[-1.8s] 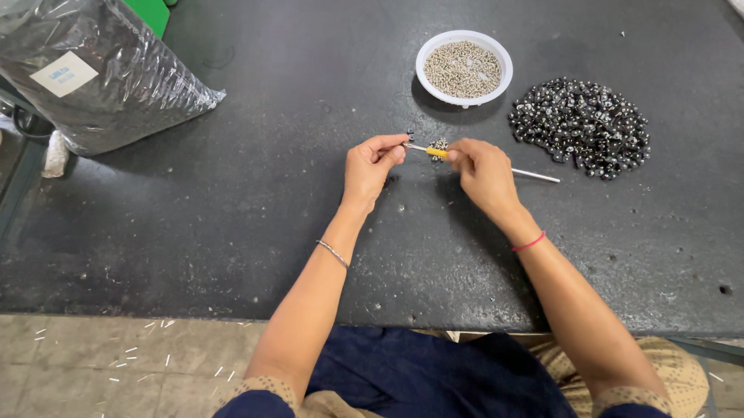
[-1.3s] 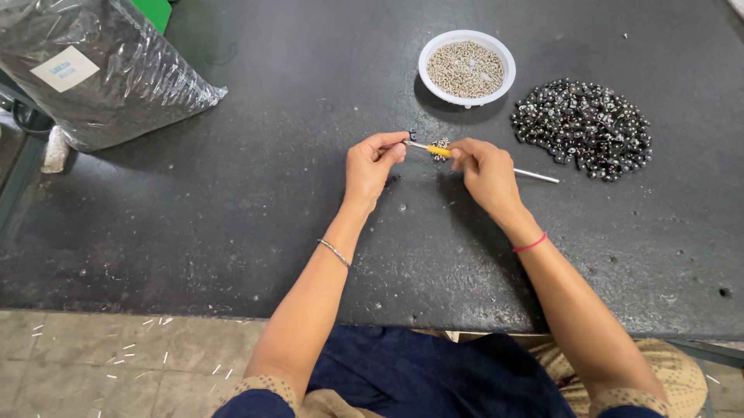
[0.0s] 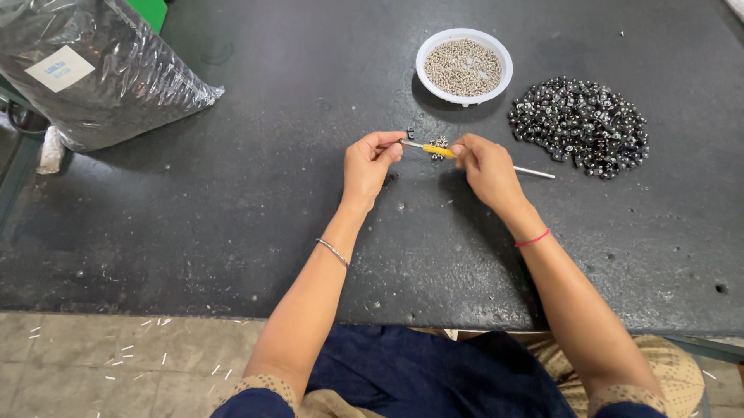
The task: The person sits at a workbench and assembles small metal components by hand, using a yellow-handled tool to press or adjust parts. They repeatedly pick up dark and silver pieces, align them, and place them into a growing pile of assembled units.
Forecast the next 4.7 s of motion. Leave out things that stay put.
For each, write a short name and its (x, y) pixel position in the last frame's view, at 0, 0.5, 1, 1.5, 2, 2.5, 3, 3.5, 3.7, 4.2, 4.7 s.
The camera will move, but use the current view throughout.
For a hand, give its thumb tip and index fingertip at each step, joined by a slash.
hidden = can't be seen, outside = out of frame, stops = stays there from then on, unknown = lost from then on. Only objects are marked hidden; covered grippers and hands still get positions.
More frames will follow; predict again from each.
yellow-handled screwdriver: (477, 159) (475, 156) (478, 160) (522, 163) (534, 152) stops
small black component: (400, 142) (400, 142) (404, 142) (408, 146) (432, 168) hidden hidden hidden hidden hidden hidden
left hand: (400, 148)/(403, 134) (400, 148)/(403, 135) (401, 149)/(404, 136) (404, 149)/(409, 135) (429, 161)/(429, 144) (402, 142)/(401, 132) (332, 87)/(340, 87) outside outside outside (283, 1)/outside
right hand: (454, 147)/(456, 152) (451, 159)/(457, 146) (450, 155)/(455, 150) (491, 135)/(501, 128) (437, 164)/(437, 158) (536, 113)/(539, 102) (466, 137)/(463, 138) (465, 144)/(462, 145) (469, 146)/(466, 148) stops

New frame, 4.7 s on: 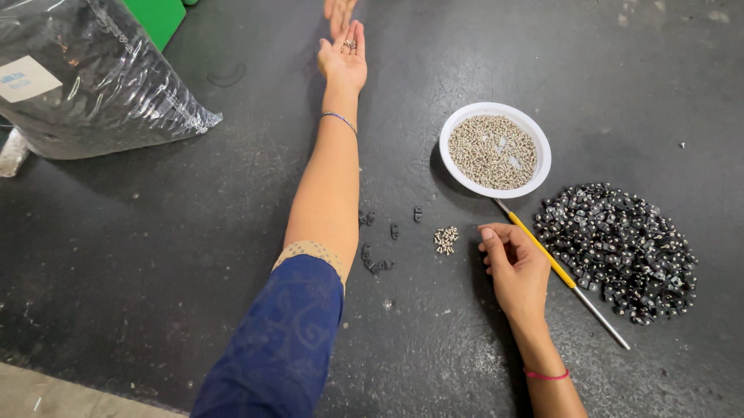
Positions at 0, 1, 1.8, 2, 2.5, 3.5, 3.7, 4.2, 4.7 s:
handful of small silver screws: (350, 45) (411, 180) (440, 243) stops
left hand: (313, 26)/(352, 6) (377, 122)/(426, 123) (410, 182)/(448, 179) (415, 185)/(454, 184) (336, 146)/(370, 143) (352, 133)/(370, 136) (339, 139)/(350, 138) (440, 194)/(444, 180) (419, 190)/(405, 191)
right hand: (487, 232)/(481, 232) (476, 210)/(473, 210) (471, 215)/(468, 216) (472, 217)/(469, 218) (487, 216)/(484, 215) (528, 334)/(529, 328) (510, 351)/(512, 342) (500, 364)/(499, 350) outside

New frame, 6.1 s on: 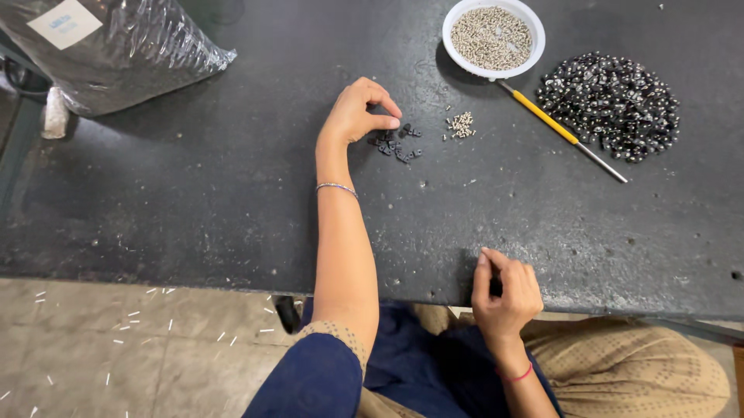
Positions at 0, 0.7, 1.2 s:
right hand: (485, 253)/(487, 251) (432, 190)/(432, 183) (405, 167)/(407, 160)

